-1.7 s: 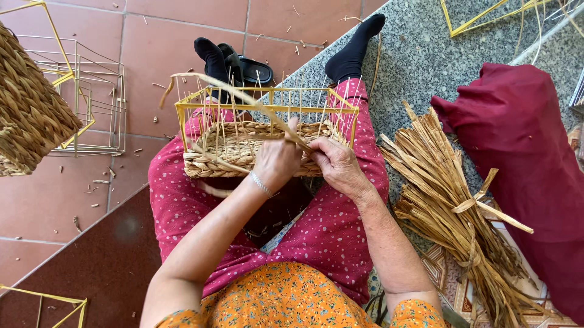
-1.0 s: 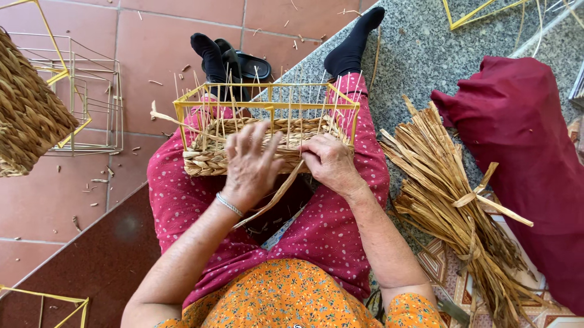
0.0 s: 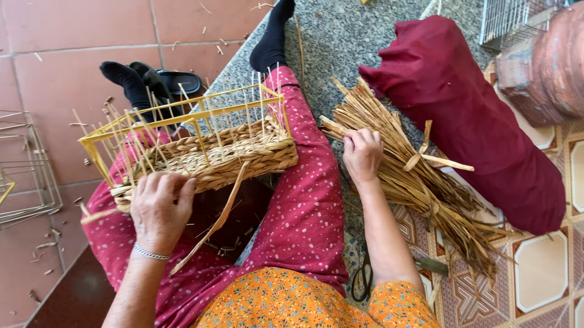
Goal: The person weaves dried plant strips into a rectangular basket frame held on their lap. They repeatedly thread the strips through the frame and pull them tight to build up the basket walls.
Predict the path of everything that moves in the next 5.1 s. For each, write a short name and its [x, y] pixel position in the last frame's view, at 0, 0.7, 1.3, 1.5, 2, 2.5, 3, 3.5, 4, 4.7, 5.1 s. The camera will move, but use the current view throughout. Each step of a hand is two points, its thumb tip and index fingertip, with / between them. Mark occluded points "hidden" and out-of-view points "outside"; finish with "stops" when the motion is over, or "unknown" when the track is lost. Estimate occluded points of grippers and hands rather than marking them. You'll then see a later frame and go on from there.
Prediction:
partly woven basket with yellow wire frame: [196, 146] [187, 150] [180, 148] [186, 147] [189, 148] [193, 147] [193, 146] [192, 148] [191, 147] [206, 147] [202, 148]
dried plant strip: [105, 213] [75, 207] [86, 199] [91, 200] [93, 199] [97, 205] [101, 254] [88, 252] [94, 207] hidden hidden
dried plant strip: [351, 137] [10, 234] [120, 189] [125, 181] [132, 179] [134, 181] [132, 204] [120, 202] [110, 202] hidden hidden
dried plant strip: [219, 221] [219, 221] [221, 204] [222, 198] [224, 184] [174, 150] [172, 158] [205, 170] [194, 172] [204, 97] [223, 107]
left hand: [194, 180]/[183, 180] outside [223, 166]/[216, 159] [234, 164]/[223, 163] [216, 197]/[212, 197] [217, 173]/[220, 158] [207, 175]/[212, 168] [208, 190]/[194, 183] [175, 179]/[176, 174] [205, 145]/[205, 132] [203, 146]/[197, 144]
right hand: [346, 135]/[346, 135] [246, 157]/[243, 141] [233, 169]/[232, 166] [234, 161]/[233, 158] [226, 153]/[216, 151] [230, 157]/[225, 153] [222, 158]/[217, 150] [216, 157]/[217, 148] [213, 168]/[202, 156] [212, 148]/[209, 144] [218, 159]/[213, 144]

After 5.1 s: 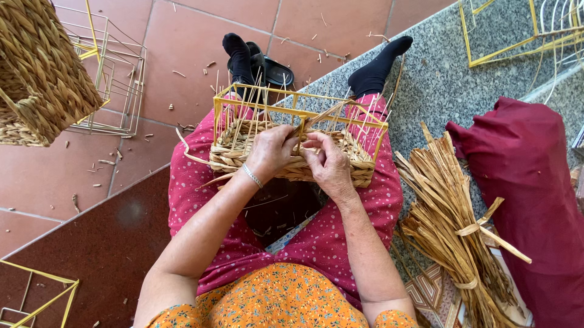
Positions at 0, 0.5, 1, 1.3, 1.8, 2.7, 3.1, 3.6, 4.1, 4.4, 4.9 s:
partly woven basket with yellow wire frame: [296, 138] [295, 135] [296, 136] [295, 137] [301, 137] [306, 135] stops
dried plant strip: [330, 111] [294, 71] [268, 134] [253, 121] hidden hidden hidden hidden hidden hidden hidden
left hand: [297, 137]/[292, 133] [284, 150]/[280, 150] [252, 156]/[242, 162] [206, 135]/[215, 140] [174, 157]/[166, 148] [287, 168]/[290, 160] [257, 156]/[264, 148] [264, 176]/[263, 173] [277, 164]/[285, 152] [285, 126]/[284, 118] [264, 167]/[264, 142]
right hand: [306, 154]/[308, 140] [297, 146]/[304, 140] [293, 140]/[304, 135] [298, 149]/[303, 138] [291, 157]/[290, 151] [294, 148]/[293, 143] [293, 148]/[296, 147] [291, 144]/[283, 142] [291, 149]/[289, 146] [293, 149]/[288, 146] [282, 149]/[280, 145]

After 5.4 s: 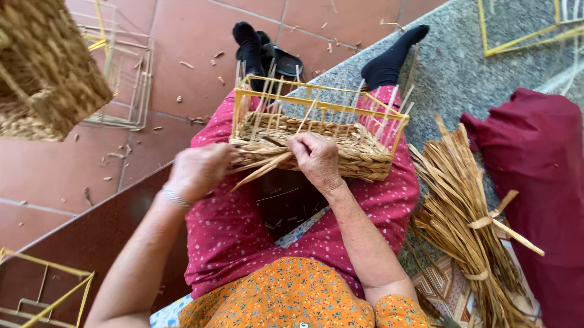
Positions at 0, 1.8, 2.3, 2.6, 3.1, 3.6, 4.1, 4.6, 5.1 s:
dried plant strip: hidden [85, 159] [224, 142] [225, 138] [230, 139] [220, 146] [217, 151] [243, 145] [237, 142]
left hand: [230, 158]/[226, 155] [27, 113]/[3, 93] [289, 152]/[287, 146] [292, 157]/[287, 145] [255, 161]/[254, 155] [271, 150]/[276, 140] [283, 164]/[282, 159] [249, 151]/[252, 141] [252, 162]/[249, 152]
right hand: [288, 140]/[291, 140] [299, 147]/[302, 131] [298, 160]/[298, 155] [295, 140]/[300, 139] [291, 142]/[282, 136] [290, 143]/[290, 139] [288, 141]/[287, 131] [281, 136]/[283, 134] [284, 148]/[274, 134]

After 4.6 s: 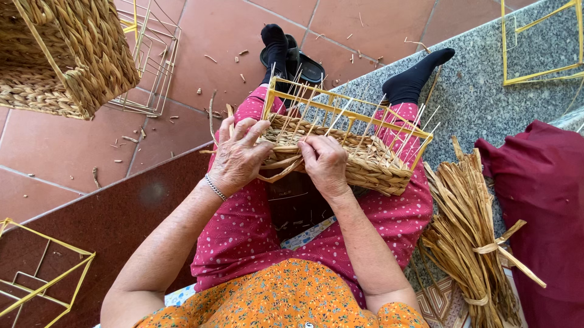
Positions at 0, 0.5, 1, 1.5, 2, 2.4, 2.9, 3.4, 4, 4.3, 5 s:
dried plant strip: [260, 146] [255, 142] [274, 118] [255, 132] [248, 135] hidden hidden hidden hidden hidden hidden
left hand: [265, 152]/[270, 143] [266, 164]/[265, 153] [282, 164]/[290, 149] [259, 134]/[277, 143] [263, 151]/[236, 107] [257, 144]/[252, 141] [264, 161]/[264, 158] [272, 147]/[276, 134] [270, 167]/[267, 159] [263, 153]/[257, 140] [254, 167]/[246, 161]
right hand: [299, 141]/[300, 140] [300, 155]/[293, 139] [299, 150]/[296, 142] [295, 143]/[292, 135] [290, 147]/[289, 144] [292, 136]/[295, 139] [288, 154]/[281, 140] [289, 150]/[286, 146] [276, 153]/[274, 147] [276, 152]/[277, 150] [271, 140]/[265, 132]

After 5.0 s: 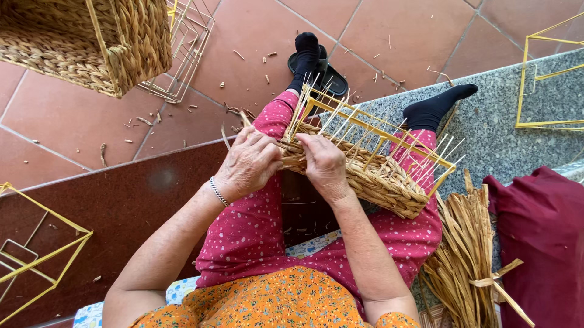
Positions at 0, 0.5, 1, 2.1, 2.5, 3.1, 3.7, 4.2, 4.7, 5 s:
dried plant strip: hidden hidden hidden [461, 240] [472, 248] [430, 228] [422, 231] [463, 249] [378, 208] [325, 183]
left hand: [282, 164]/[277, 157] [269, 154]/[270, 150] [268, 179]/[265, 178] [275, 170]/[275, 161] [349, 220]/[352, 217] [406, 220]/[412, 205] [410, 217]/[415, 216] [432, 199]/[432, 200] unknown
right hand: [302, 141]/[298, 133] [303, 150]/[297, 137] [305, 147]/[299, 137] [455, 235]/[454, 237] [471, 256]/[474, 256] [442, 251]/[447, 252] [427, 246]/[431, 245] [451, 289]/[481, 278] [477, 307]/[508, 290] [450, 232]/[455, 227]

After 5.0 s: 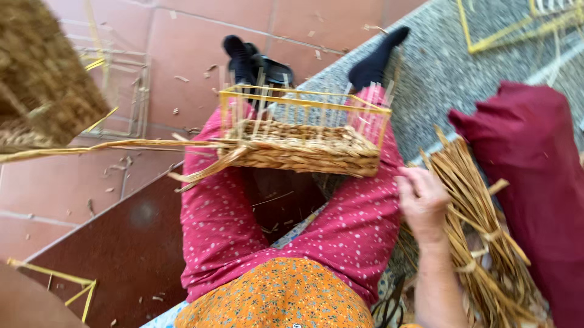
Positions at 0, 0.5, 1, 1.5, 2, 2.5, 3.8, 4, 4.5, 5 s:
partly woven basket with yellow wire frame: [303, 135] [303, 127] [293, 119] [296, 119] [297, 122] [303, 125] [298, 118] [292, 120] [289, 126] [304, 123]
dried plant strip: [257, 168] [150, 151] [176, 137] [194, 133] [135, 86] [221, 81] [209, 99] [178, 91] [187, 112] [194, 125]
right hand: [400, 179]/[403, 172] [248, 135]/[247, 122] [248, 144]/[243, 142] [244, 119]/[239, 102] [232, 130]/[232, 124] [233, 127]/[232, 118] [312, 137]/[310, 131] [308, 135]/[306, 130] [224, 134]/[216, 122] [237, 128]/[239, 108]

